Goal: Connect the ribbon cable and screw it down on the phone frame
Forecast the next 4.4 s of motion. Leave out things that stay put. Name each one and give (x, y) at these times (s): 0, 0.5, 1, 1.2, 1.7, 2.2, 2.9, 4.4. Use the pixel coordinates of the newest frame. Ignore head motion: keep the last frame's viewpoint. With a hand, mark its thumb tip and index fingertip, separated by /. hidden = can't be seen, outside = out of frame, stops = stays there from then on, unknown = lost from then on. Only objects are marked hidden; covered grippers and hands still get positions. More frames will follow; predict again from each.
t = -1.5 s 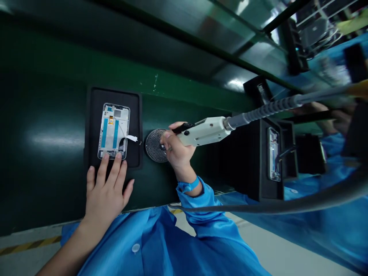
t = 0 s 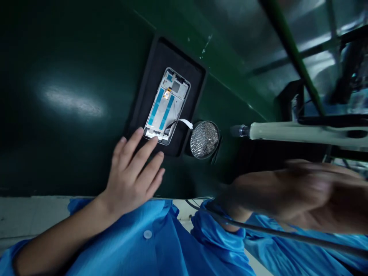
left hand: (159, 165)/(162, 151) (145, 152)/(157, 139) (153, 136)/(155, 133) (155, 137)/(156, 133) (155, 137)/(157, 131) (156, 148)/(152, 140) (152, 157)/(165, 139) (145, 153)/(157, 145)

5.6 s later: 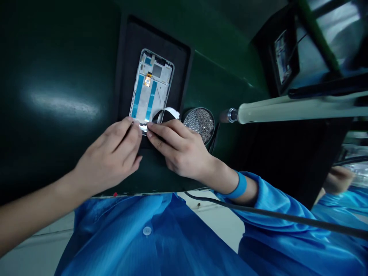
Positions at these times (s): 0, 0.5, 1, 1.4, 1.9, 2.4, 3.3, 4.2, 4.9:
white electric screwdriver: (305, 107) (305, 107) (313, 105) hidden hidden (225, 112) (359, 87) (282, 160) (325, 156)
left hand: (141, 158)/(151, 140) (156, 168)/(158, 145) (157, 167)/(160, 145) (158, 167)/(160, 144) (158, 166)/(160, 145) (159, 167)/(160, 144) (157, 165)/(162, 147) (154, 158)/(154, 159) (157, 169)/(160, 143)
right hand: (161, 146)/(144, 134) (196, 150)/(189, 145) unknown

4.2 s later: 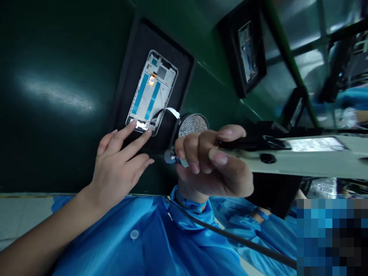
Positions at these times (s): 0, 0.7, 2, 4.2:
white electric screwdriver: (282, 157) (308, 164) (306, 156) outside
left hand: (149, 157)/(149, 158) (151, 168)/(158, 141) (155, 170)/(158, 144) (126, 156)/(131, 137)
right hand: (213, 156)/(231, 139) (260, 148)/(280, 141) (243, 137)/(253, 136) (280, 107)/(305, 94)

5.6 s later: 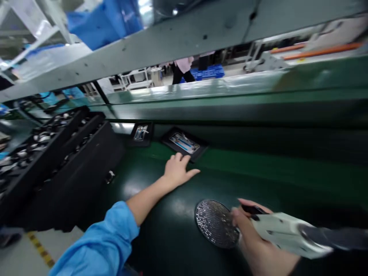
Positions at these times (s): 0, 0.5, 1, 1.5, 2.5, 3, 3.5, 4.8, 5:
white electric screwdriver: (279, 232) (268, 225) (265, 221) (264, 206) (244, 206) stops
black tray with phone frame: (184, 143) (173, 143) (171, 183) (175, 185) stops
left hand: (196, 170)/(187, 158) (178, 158)/(175, 157) (153, 206)/(156, 206) (122, 192)/(119, 184) (174, 222)/(180, 216) (174, 226)/(181, 222) (175, 226)/(179, 214) stops
right hand: (229, 204)/(236, 201) (228, 202)/(233, 198) (224, 200)/(232, 195) (223, 209)/(240, 198) (188, 210)/(187, 212) (184, 202)/(184, 205) (187, 211)/(183, 207) (181, 203)/(185, 209) (180, 204)/(185, 208)

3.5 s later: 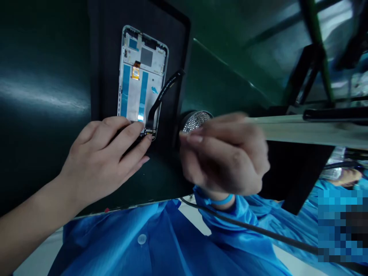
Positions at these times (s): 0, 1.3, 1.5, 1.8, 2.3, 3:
black ribbon cable: (162, 96) (157, 101) (156, 100) (156, 98) (153, 100) (138, 92)
left hand: (141, 155)/(148, 138) (140, 153)/(147, 140) (140, 153)/(149, 140) (140, 153)/(149, 140) (139, 153)/(143, 138) (129, 154)/(134, 139)
right hand: (179, 139)/(185, 139) (154, 120)/(159, 128) (155, 123)/(160, 128) (155, 126)/(160, 134) (155, 111)/(159, 125) (147, 105)/(148, 114)

